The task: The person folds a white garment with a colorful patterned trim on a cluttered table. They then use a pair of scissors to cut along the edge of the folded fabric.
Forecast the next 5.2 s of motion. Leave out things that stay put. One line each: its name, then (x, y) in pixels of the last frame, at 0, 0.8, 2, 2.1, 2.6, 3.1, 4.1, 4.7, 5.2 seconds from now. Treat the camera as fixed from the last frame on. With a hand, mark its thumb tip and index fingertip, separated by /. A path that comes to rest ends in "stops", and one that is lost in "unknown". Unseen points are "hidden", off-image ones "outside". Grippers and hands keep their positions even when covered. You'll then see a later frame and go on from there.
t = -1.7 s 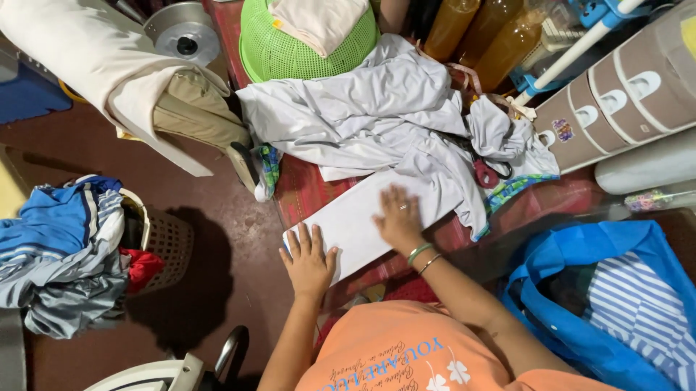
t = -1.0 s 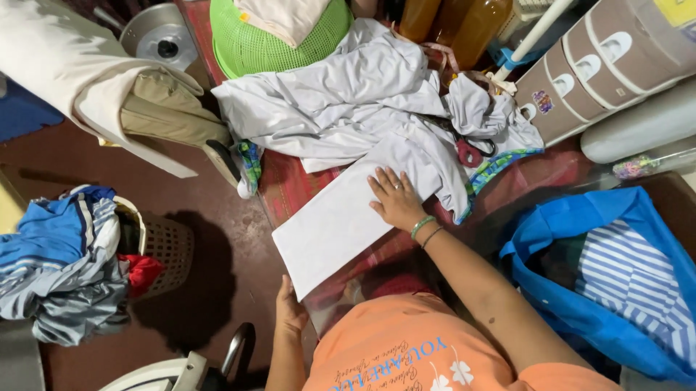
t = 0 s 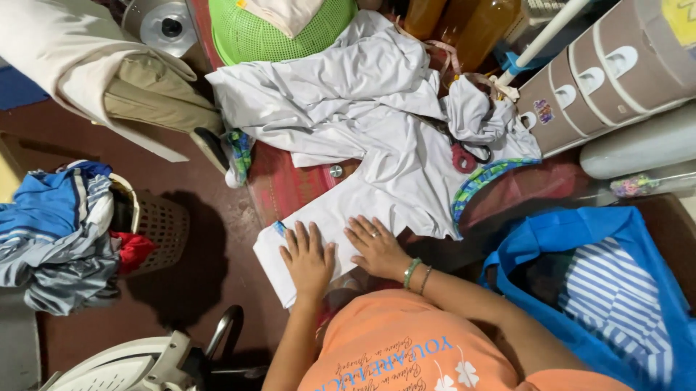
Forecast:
white long-sleeved shirt with blue-green trim: (375, 141) (383, 142) (382, 127) (382, 124) (379, 119) (373, 126) (379, 134) stops
left hand: (332, 244)/(313, 224) (335, 232)/(315, 211) (376, 158)/(361, 167) (384, 151)/(367, 161) (344, 136)/(339, 129) (358, 221)/(337, 201) (429, 258)/(436, 240) (425, 263)/(430, 245) (376, 232)/(360, 206)
right hand: (349, 261)/(344, 232) (459, 227)/(462, 222) (432, 190)/(426, 175) (422, 193)/(419, 172) (422, 186)/(423, 162) (424, 187)/(423, 163) (466, 236)/(472, 231) (471, 235)/(470, 231) (458, 230)/(465, 227)

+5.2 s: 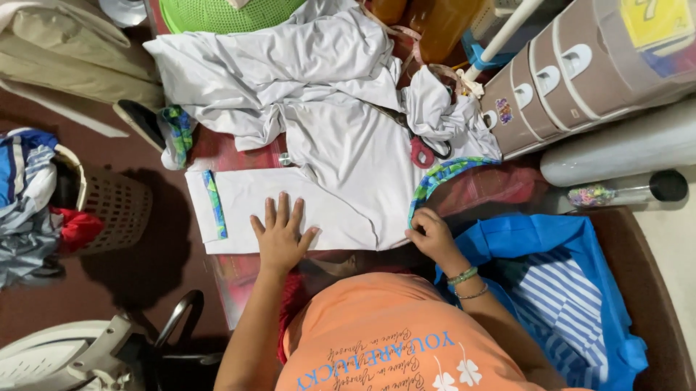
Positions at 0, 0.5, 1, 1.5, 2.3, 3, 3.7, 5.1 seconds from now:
red-handled scissors: (419, 142) (419, 142) (413, 146) (447, 168) (510, 193) (500, 197) stops
left hand: (317, 229)/(302, 200) (325, 225)/(309, 199) (332, 226)/(315, 197) (328, 227)/(311, 199) (332, 239)/(324, 208) (195, 242)/(205, 249) (99, 241)/(110, 234) (347, 239)/(347, 219)
right hand: (407, 232)/(414, 229) (405, 211)/(409, 214) (419, 153)/(422, 143) (476, 193)/(458, 176) (522, 203)/(507, 189) (368, 197)/(368, 170) (375, 194)/(374, 167) (389, 213)/(389, 201)

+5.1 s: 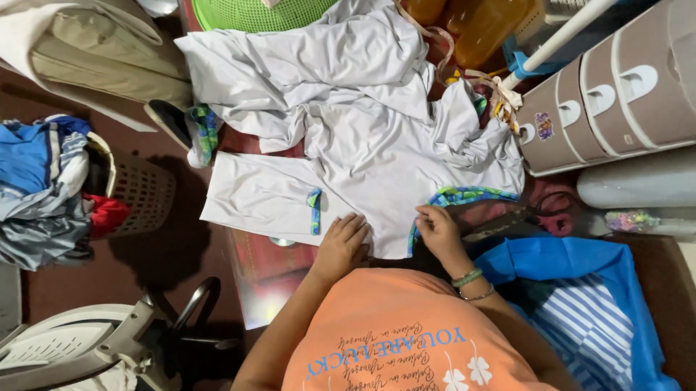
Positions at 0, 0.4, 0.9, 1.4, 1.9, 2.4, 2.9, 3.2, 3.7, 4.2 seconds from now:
left hand: (368, 244)/(370, 224) (359, 257)/(363, 231) (368, 266)/(365, 240) (342, 230)/(349, 222) (338, 235)/(350, 238) (342, 262)/(350, 266) (340, 233)/(357, 227) (340, 235)/(358, 227) (352, 234)/(366, 227) (354, 239)/(360, 226)
right hand: (413, 220)/(413, 207) (411, 256)/(405, 248) (397, 255)/(397, 251) (388, 209)/(384, 202) (400, 224)/(393, 209) (411, 251)/(403, 249) (417, 258)/(407, 257) (421, 232)/(419, 220) (418, 220)/(420, 215) (439, 201)/(443, 199)

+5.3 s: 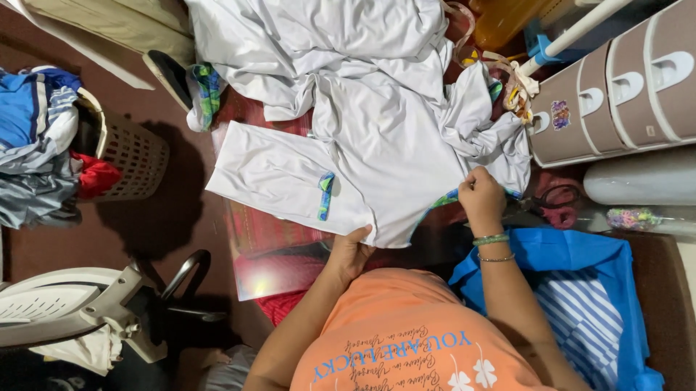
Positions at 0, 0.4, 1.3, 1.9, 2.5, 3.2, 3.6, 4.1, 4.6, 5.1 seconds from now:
left hand: (374, 226)/(368, 213) (360, 250)/(354, 245) (202, 163)/(196, 168) (308, 221)/(307, 212) (338, 208)/(339, 202) (342, 195)/(345, 190) (333, 198)/(338, 194) (327, 198)/(334, 193) (328, 201)/(337, 195) (330, 204)/(342, 198)
right hand: (470, 185)/(469, 185) (455, 190)/(456, 186) (350, 192)/(340, 174) (351, 200)/(356, 204) (357, 192)/(360, 197) (361, 196)/(360, 193) (446, 193)/(444, 181) (468, 186)/(464, 186) (390, 222)/(388, 214) (363, 233)/(353, 215)

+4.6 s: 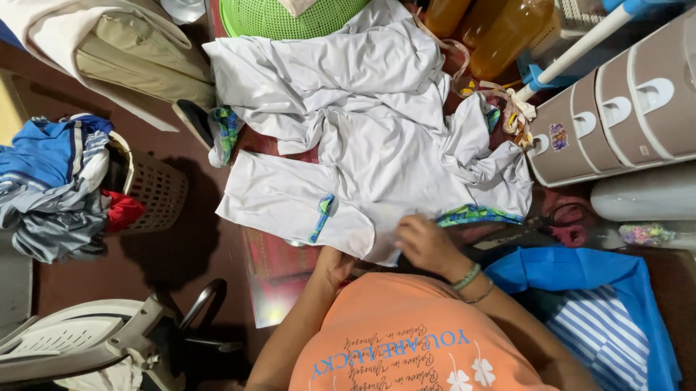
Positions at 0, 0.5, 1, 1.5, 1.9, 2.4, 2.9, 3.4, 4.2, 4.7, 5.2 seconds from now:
left hand: (339, 223)/(347, 217) (341, 226)/(351, 219) (341, 231)/(356, 232) (366, 241)/(356, 245) (360, 243)/(355, 246) (376, 241)/(357, 244) (362, 247)/(350, 248) (341, 255)/(338, 255) (324, 183)/(321, 169) (327, 168)/(327, 163) (330, 205)/(326, 195)
right hand: (398, 240)/(395, 233) (372, 252)/(362, 235) (385, 264)/(364, 254) (382, 277)/(372, 270) (379, 265)/(368, 248) (381, 268)/(372, 253) (380, 270)/(369, 252) (369, 263)/(365, 256) (371, 254)/(357, 246) (370, 250)/(358, 243) (367, 243)/(360, 238)

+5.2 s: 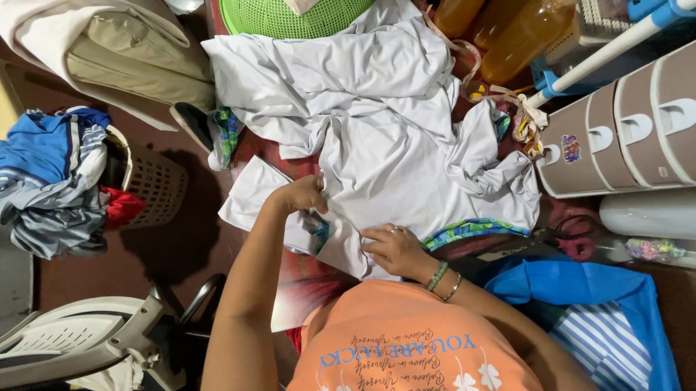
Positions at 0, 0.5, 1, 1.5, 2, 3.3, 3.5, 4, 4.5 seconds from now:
left hand: (333, 215)/(328, 204) (341, 214)/(345, 202) (341, 203)/(332, 204) (327, 202)/(319, 188) (308, 157)/(306, 151) (332, 170)/(320, 144) (354, 197)/(343, 170) (360, 222)/(355, 193) (356, 258)/(358, 233)
right hand: (370, 255)/(363, 250) (366, 237)/(358, 225) (364, 239)/(352, 224) (361, 243)/(358, 215) (358, 238)/(353, 212) (391, 153)/(397, 129) (379, 171)/(382, 144) (377, 211)/(376, 183) (387, 257)/(381, 234)

